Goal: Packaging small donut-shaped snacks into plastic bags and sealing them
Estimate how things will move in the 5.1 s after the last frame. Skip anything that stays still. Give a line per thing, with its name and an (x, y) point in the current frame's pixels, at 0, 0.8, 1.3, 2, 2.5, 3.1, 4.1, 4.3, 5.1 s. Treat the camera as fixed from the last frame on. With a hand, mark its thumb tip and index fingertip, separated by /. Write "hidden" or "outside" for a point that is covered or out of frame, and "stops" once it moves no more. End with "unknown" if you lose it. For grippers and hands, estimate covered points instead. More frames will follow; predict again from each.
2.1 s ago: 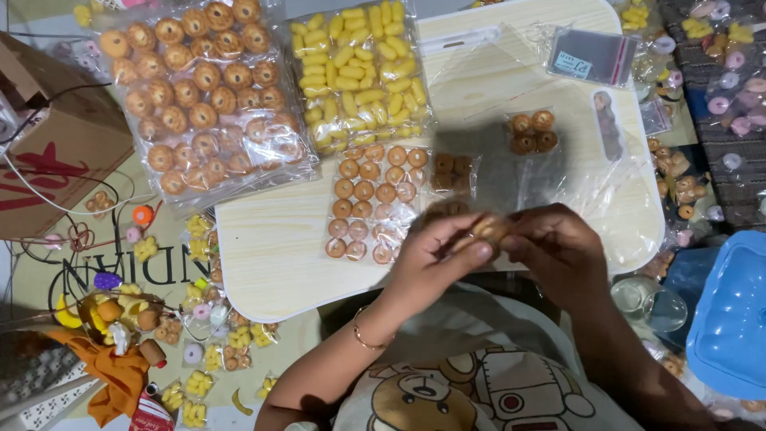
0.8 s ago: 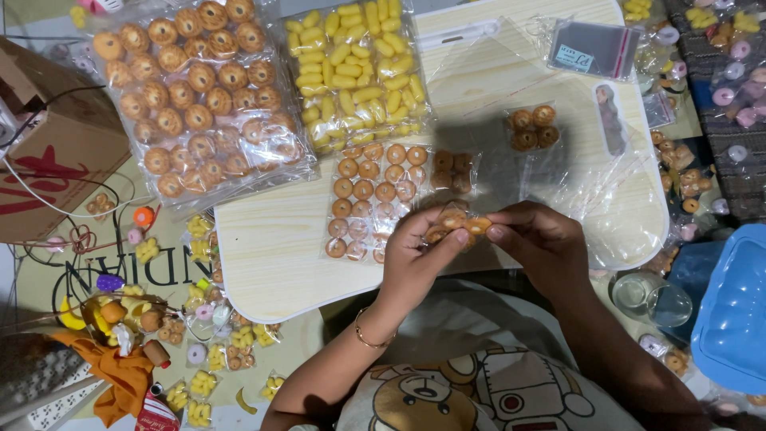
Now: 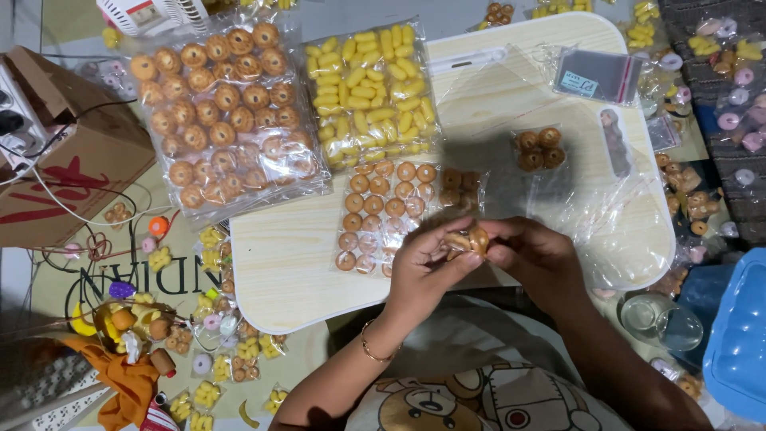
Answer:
left hand: (478, 259)/(469, 222) (471, 262)/(476, 237) (473, 263)/(464, 231) (473, 265)/(468, 234) (469, 260)/(472, 242) (467, 262)/(466, 247) (461, 261)/(459, 254) (470, 264)/(459, 254) (470, 266)/(467, 254)
right hand: (490, 251)/(486, 228) (498, 244)/(492, 233) (487, 255)/(485, 248) (494, 242)/(489, 231) (488, 245)/(482, 226) (488, 252)/(488, 242) (488, 251)/(484, 233) (488, 253)/(482, 223) (498, 246)/(488, 244)

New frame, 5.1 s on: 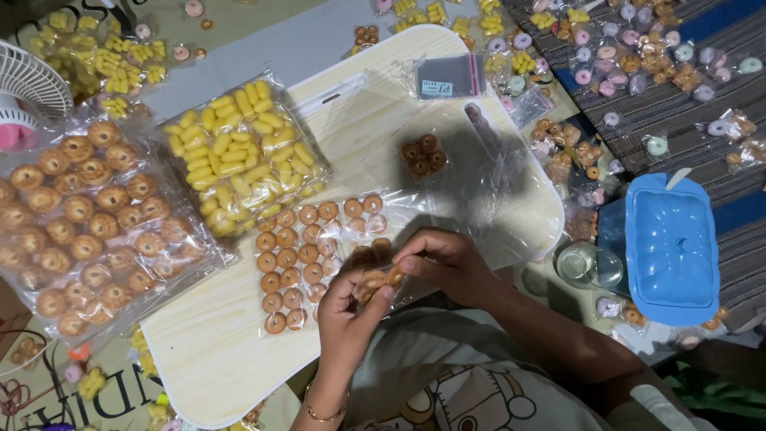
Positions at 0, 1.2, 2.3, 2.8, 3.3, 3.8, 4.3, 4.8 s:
small clear packet of brown donuts: (379, 281) (380, 284) (374, 284) (380, 280) (372, 283) (374, 286) (377, 271) (381, 265)
left hand: (387, 289)/(382, 278) (392, 291)/(381, 293) (385, 287)/(374, 280) (399, 300)/(382, 261) (381, 290)/(372, 266) (385, 289)/(369, 264) (394, 288)/(373, 252) (389, 282)/(375, 251)
right hand: (404, 263)/(397, 263) (398, 272)/(388, 261) (403, 281)/(406, 280) (401, 285)/(399, 266) (391, 293)/(383, 269) (395, 272)/(389, 269) (401, 262)/(396, 252) (404, 275)/(398, 260)

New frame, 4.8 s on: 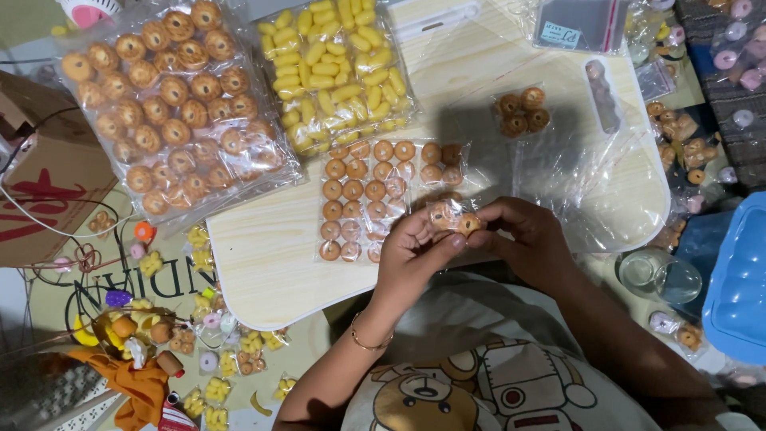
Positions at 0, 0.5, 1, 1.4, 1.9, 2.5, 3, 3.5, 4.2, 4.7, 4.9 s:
small clear packet of brown donuts: (454, 220) (454, 228) (454, 226) (481, 215) (540, 201) (506, 232) (475, 240) (453, 246) (451, 241) (453, 239) hidden
left hand: (464, 239)/(454, 204) (465, 248)/(453, 215) (465, 243)/(457, 225) (482, 247)/(459, 194) (461, 241)/(460, 198) (473, 242)/(481, 208) (422, 236)/(424, 198) (425, 239)/(427, 200) (448, 258)/(433, 200) (452, 246)/(444, 195) (453, 245)/(444, 193)
right hand: (473, 237)/(471, 219) (466, 250)/(469, 233) (473, 237)/(474, 229) (504, 204)/(503, 194) (560, 201)/(571, 175) (509, 232)/(503, 215) (486, 228)/(476, 216) (465, 247)/(459, 238) (464, 251)/(459, 229) (480, 251)/(475, 227) (469, 214)/(458, 197)

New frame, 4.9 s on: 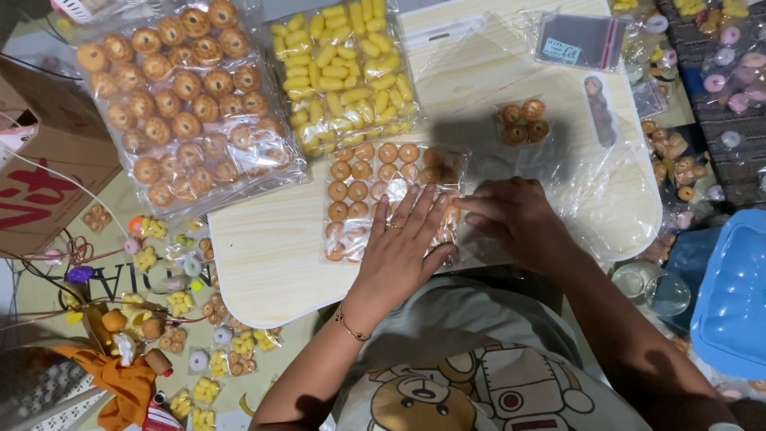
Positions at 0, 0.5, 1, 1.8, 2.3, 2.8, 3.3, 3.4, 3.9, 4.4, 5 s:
left hand: (454, 248)/(447, 196) (455, 251)/(436, 193) (453, 249)/(447, 202) (426, 234)/(438, 195) (428, 237)/(437, 196) (431, 239)/(437, 195) (437, 238)/(438, 195) (435, 238)/(437, 195) (446, 241)/(450, 201) (451, 232)/(450, 189) (454, 233)/(451, 189)
right hand: (471, 218)/(460, 201) (464, 215)/(459, 189) (462, 218)/(462, 185) (467, 246)/(465, 228) (461, 258)/(458, 246) (492, 231)/(497, 224) (504, 234)/(496, 220) (497, 244)/(499, 232) (492, 239)/(489, 225) (488, 228)/(484, 213) (467, 211)/(458, 190)

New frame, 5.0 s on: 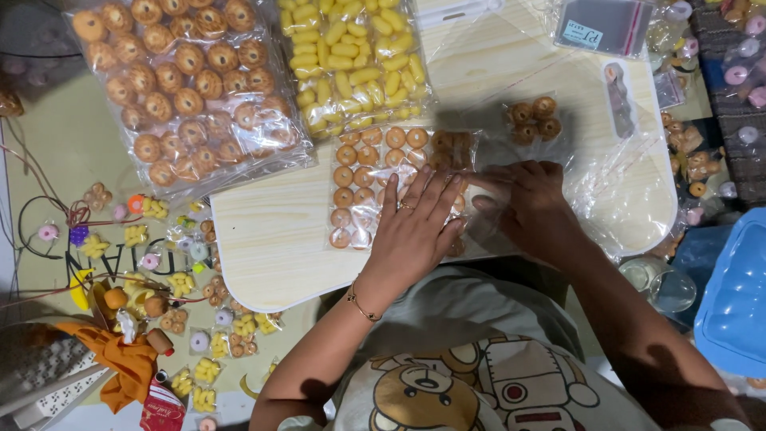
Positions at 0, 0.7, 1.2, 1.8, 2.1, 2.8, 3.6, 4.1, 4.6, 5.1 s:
large clear bag of brown donut packets: (401, 190) (401, 190) (401, 190) (401, 190) (401, 190) (401, 190) (359, 224) (356, 229) (345, 227) (341, 234)
left hand: (462, 223)/(460, 178) (468, 210)/(463, 167) (475, 205)/(466, 154) (480, 208)/(479, 160) (479, 204)/(480, 158) (478, 259)/(493, 218) (362, 321)/(366, 314) (349, 326)/(346, 319) (323, 304)/(332, 301) (325, 298)/(315, 284)
right hand: (475, 201)/(467, 179) (485, 196)/(483, 162) (492, 186)/(494, 158) unknown

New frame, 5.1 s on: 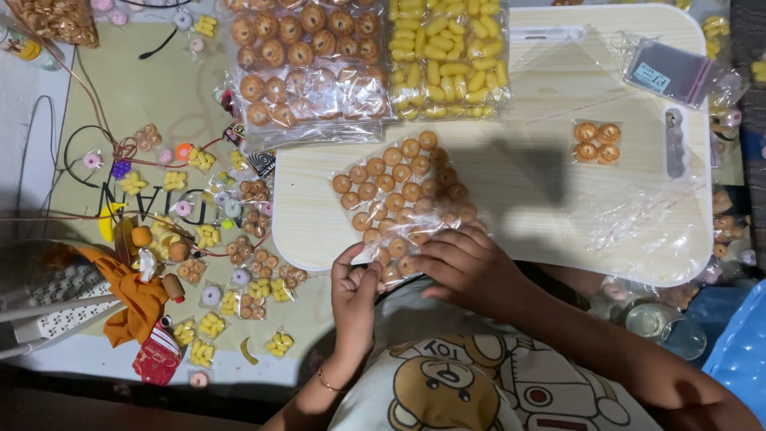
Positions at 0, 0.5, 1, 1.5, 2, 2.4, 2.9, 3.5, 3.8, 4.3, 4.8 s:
large clear bag of brown donut packets: (405, 206) (419, 205) (455, 228) (453, 252) (299, 32) (311, 22) stops
small clear packet of brown donuts: (596, 142) (596, 142) (596, 142) (596, 142) (596, 142) (596, 142) (593, 167) (665, 51) (677, 52) stops
large empty clear plastic bag: (643, 218) (643, 218) (643, 218) (643, 218) (643, 218) (643, 218) (643, 218) (627, 201) (625, 202) (624, 193) (566, 221)
left hand: (373, 265)/(364, 250) (362, 272)/(343, 243) (454, 260)/(457, 255) (439, 293)/(440, 268) (232, 39)/outside (255, 62)/(210, 17) (530, 264)/(549, 215) (555, 268)/(567, 225) (555, 265)/(569, 223) (545, 238)/(560, 212) (497, 217)/(470, 162)
right hand: (419, 292)/(414, 260) (494, 243)/(472, 220) (497, 243)/(499, 238) (512, 257)/(506, 213) (382, 17)/outside (462, 77)/(458, 51) (589, 179)/(606, 134) (673, 63)/(705, 27) (620, 164)/(637, 129) (589, 194)/(581, 175) (594, 238)/(582, 230)

